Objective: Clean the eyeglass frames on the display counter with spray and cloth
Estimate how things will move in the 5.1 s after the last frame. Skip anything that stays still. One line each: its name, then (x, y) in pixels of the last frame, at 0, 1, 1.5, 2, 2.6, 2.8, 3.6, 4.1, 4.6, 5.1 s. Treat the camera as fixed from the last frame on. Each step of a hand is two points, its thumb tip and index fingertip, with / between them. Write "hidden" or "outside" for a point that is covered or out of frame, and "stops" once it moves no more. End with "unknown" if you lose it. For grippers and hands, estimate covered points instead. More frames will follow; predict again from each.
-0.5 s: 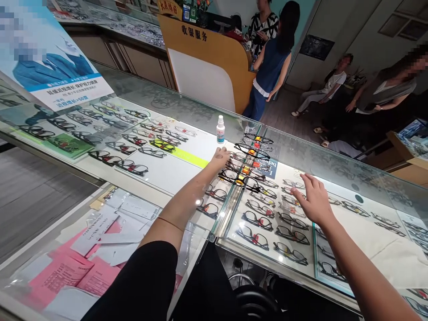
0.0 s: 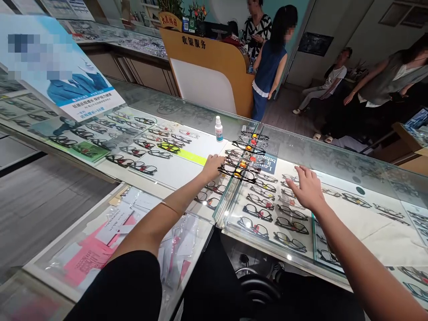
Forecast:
two black eyeglass frames with tags: (239, 170) (244, 170) (246, 171) (237, 185) (164, 282) (177, 236) (177, 183) stops
left hand: (222, 166)/(224, 166) (234, 171)/(234, 169) (236, 171)/(236, 174) (229, 185)/(228, 188) (154, 290)/(156, 284) (163, 240)/(165, 244) (174, 186)/(174, 186) (174, 185)/(175, 186) (173, 183)/(176, 184) (175, 174)/(175, 173)

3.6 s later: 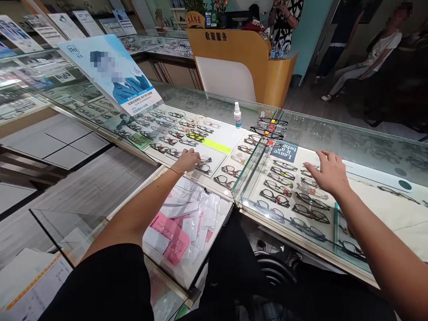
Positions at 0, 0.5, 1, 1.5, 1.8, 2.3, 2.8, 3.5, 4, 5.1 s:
two black eyeglass frames with tags: (201, 166) (203, 165) (203, 165) (203, 164) (208, 160) (210, 157) (211, 157) (203, 166) stops
left hand: (199, 168)/(199, 168) (199, 167)/(200, 168) (198, 165)/(201, 166) (199, 157)/(199, 157) (203, 153)/(207, 152) (208, 152)/(211, 150) (205, 150)/(212, 149) (197, 165)/(200, 167) (199, 166)/(199, 168) (261, 148)/(257, 151)

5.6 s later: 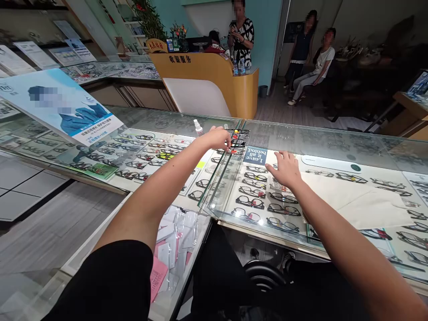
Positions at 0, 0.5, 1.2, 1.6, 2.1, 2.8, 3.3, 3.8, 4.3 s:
black eyeglasses with red tag: (234, 144) (221, 159) (184, 238) (191, 196) (186, 156) (193, 158) stops
left hand: (228, 151)/(227, 150) (212, 172)/(210, 171) (168, 259)/(171, 258) (185, 200)/(186, 199) (185, 164)/(188, 164) (192, 166)/(192, 165) (191, 165)/(193, 165) stops

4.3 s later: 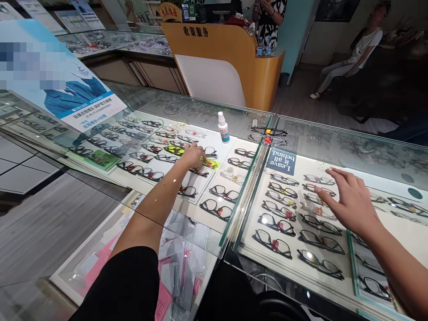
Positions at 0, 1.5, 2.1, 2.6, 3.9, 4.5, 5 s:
black eyeglasses with red and yellow tags: (269, 132) (269, 132) (269, 132) (269, 132) (271, 137) (229, 307) (202, 239)
left hand: (202, 162)/(204, 162) (208, 156)/(212, 152) (209, 167)/(209, 170) outside (262, 142)/(262, 142) outside (191, 254)/(191, 257)

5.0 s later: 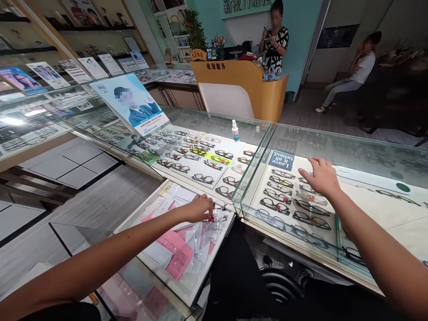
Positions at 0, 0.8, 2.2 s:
black eyeglasses with red and yellow tags: (217, 209) (221, 144) (231, 142)
left hand: (208, 218)/(208, 221) (220, 156)/(223, 156) (229, 144)/(231, 143)

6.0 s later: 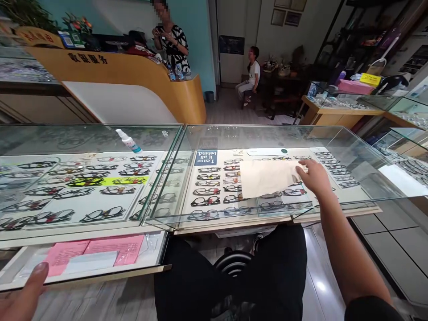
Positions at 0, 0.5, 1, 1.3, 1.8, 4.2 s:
cream cleaning cloth: (270, 177) (266, 176) (268, 175) (269, 176) (263, 173) (223, 176)
right hand: (295, 167)/(295, 165) (288, 163)/(287, 165) (292, 164)/(291, 165) (297, 163)/(294, 164) (293, 160)/(290, 162) (181, 219)/(174, 199)

